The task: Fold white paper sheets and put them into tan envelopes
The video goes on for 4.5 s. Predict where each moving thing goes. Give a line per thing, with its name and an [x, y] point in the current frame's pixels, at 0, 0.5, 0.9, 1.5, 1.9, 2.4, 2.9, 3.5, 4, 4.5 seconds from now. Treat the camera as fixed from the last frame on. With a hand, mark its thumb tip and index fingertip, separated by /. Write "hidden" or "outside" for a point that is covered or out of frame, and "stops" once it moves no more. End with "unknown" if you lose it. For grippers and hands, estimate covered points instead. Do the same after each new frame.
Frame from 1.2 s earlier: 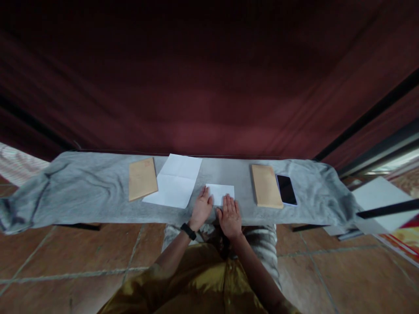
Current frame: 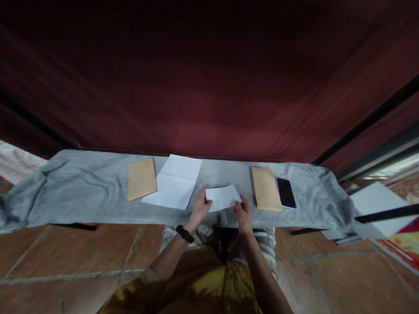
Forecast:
right hand: [238, 200]/[238, 194] [234, 208]/[235, 199] [233, 209]/[232, 203] [232, 209]/[232, 202] [227, 202]/[228, 191] unknown

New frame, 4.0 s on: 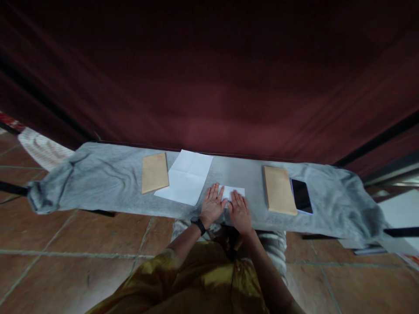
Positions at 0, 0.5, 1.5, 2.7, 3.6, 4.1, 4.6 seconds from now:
tan envelope: [155, 173] [155, 173] [155, 173] [155, 173] [188, 187] [207, 196] [211, 199]
left hand: [226, 200]/[223, 188] [222, 202]/[217, 188] [229, 204]/[228, 192] [214, 198]/[214, 189] unknown
right hand: [230, 204]/[233, 193] [237, 207]/[242, 195] [232, 205]/[230, 193] [228, 205]/[231, 193] [227, 205]/[231, 193] [229, 203]/[222, 201] [232, 206]/[229, 206]

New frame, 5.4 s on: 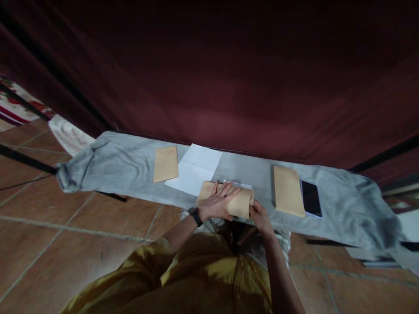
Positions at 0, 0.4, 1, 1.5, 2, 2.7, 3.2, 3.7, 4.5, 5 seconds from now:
tan envelope: [225, 199] [226, 196] [227, 198] [235, 203] [232, 203] [231, 204] [232, 205] [231, 204] [186, 176] [168, 170]
left hand: [233, 221]/[239, 189] [234, 213]/[243, 189] [236, 214]/[245, 193] [225, 218]/[236, 190] [230, 219]/[242, 194] [229, 217]/[242, 196] [231, 216]/[248, 201] [232, 216]/[248, 200] [188, 189]/[192, 166] [173, 181]/[171, 159]
right hand: [247, 205]/[243, 204] [254, 205]/[256, 203] [244, 204]/[241, 200] [249, 203]/[246, 201] unknown

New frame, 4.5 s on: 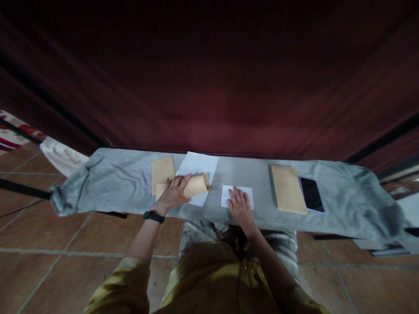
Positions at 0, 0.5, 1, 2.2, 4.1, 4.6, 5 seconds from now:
folded white paper: [236, 197] [237, 196] [237, 197] [238, 197] hidden [237, 188] [247, 197]
tan envelope: [184, 186] [165, 182] [162, 185] [161, 186] [159, 182] [194, 192] [204, 193]
left hand: [187, 198]/[189, 174] [171, 192]/[168, 170] [183, 184]/[179, 172] unknown
right hand: [229, 200]/[229, 191] [238, 200]/[242, 189] [237, 200]/[240, 188] [248, 203]/[249, 193] unknown

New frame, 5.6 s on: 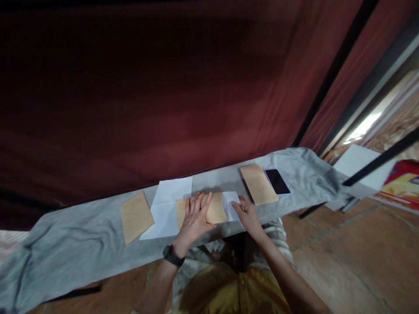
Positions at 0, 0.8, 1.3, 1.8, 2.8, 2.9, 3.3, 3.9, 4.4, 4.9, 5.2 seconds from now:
folded white paper: [229, 206] [238, 205] [240, 200] hidden hidden hidden hidden hidden hidden hidden hidden
tan envelope: [201, 211] [217, 207] [217, 207] [218, 201] [218, 192] [219, 192] [215, 197] stops
left hand: [215, 223]/[210, 194] [226, 222]/[224, 193] [227, 221]/[225, 194] [227, 218]/[222, 193] [223, 210]/[221, 210] unknown
right hand: [233, 202]/[231, 206] [237, 204]/[236, 210] [239, 205]/[241, 196] [239, 203]/[236, 203] [235, 208]/[234, 206] [237, 208]/[236, 205] [231, 215]/[224, 211] [228, 216]/[222, 211] [229, 216]/[223, 212] [231, 216]/[224, 212] [221, 210]/[215, 203]

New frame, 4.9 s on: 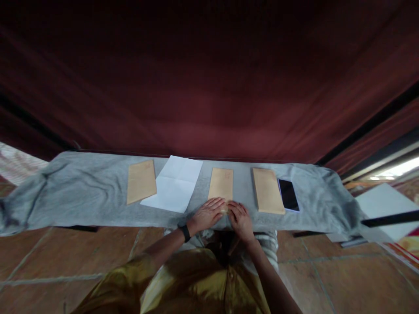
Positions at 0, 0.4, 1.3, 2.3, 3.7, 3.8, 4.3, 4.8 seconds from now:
left hand: [222, 216]/[228, 206] [218, 212]/[224, 210] [216, 211]/[221, 208] [217, 209]/[222, 208] [214, 206]/[214, 194] [212, 208]/[212, 196] [222, 201]/[222, 190] unknown
right hand: [231, 212]/[225, 206] [223, 203]/[219, 194] [212, 190]/[211, 180] [231, 211]/[226, 201] [217, 220]/[220, 207] [217, 220]/[220, 206] [227, 207]/[225, 198] [227, 207]/[222, 214]

